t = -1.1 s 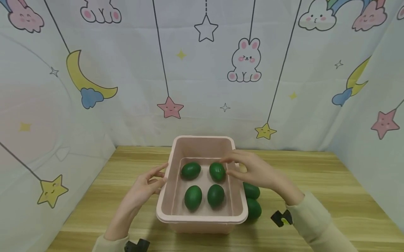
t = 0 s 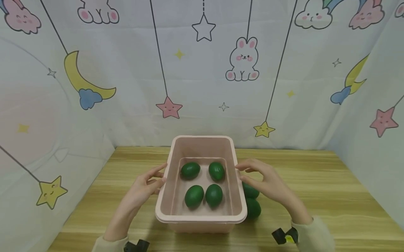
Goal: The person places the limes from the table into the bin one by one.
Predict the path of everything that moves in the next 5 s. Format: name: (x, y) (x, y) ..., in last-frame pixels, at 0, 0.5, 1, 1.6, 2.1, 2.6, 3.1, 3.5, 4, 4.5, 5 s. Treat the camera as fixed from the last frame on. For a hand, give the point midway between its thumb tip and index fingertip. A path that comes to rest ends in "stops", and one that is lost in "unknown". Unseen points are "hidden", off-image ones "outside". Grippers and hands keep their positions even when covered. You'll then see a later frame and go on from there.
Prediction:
right hand: (234, 172) (238, 174) (240, 177) (240, 179) (239, 180) (238, 182) (239, 181) (240, 181) (240, 181) stops

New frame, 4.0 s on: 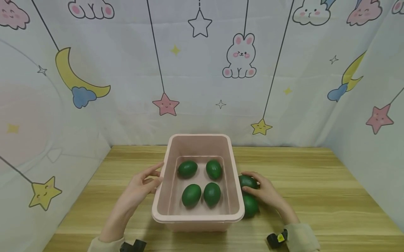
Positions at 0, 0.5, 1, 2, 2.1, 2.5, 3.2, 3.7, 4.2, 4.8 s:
green lime: (247, 183) (248, 182) (249, 182) (249, 179) (250, 178) (254, 175) (256, 169) (254, 164) (251, 159) (242, 154)
right hand: (238, 179) (238, 178) (240, 177) (240, 175) (241, 174) (244, 171) (245, 165) (244, 161) (241, 158) (231, 154)

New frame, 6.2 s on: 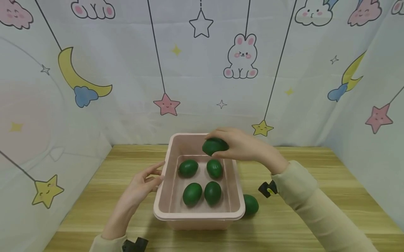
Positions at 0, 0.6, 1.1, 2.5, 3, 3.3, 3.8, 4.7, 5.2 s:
green lime: (215, 147) (205, 150) (201, 155) (198, 173) stops
right hand: (205, 148) (196, 151) (193, 156) (192, 159) (194, 157) (196, 156) (198, 154) (206, 158) (211, 163)

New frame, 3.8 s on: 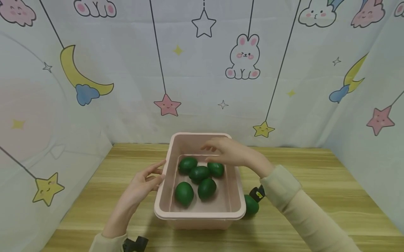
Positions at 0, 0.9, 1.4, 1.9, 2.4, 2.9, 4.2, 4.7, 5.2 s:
right hand: (200, 155) (208, 158) (213, 163) (219, 168) (228, 170) (236, 175) (238, 186) (237, 192) (237, 200)

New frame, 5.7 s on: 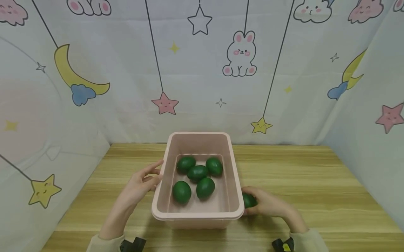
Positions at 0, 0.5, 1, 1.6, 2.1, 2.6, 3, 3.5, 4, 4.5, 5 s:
green lime: (248, 202) (248, 201) (249, 199) (252, 195) (255, 188) (255, 181) (255, 176) (249, 174) (241, 176) (233, 180) (224, 188)
right hand: (234, 202) (234, 202) (235, 198) (240, 193) (243, 186) (244, 179) (243, 174) (238, 173) (229, 177) (222, 182) (214, 190)

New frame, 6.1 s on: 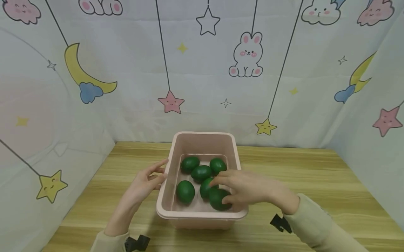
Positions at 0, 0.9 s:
green lime: (220, 199) (201, 206)
right hand: (213, 194) (231, 180)

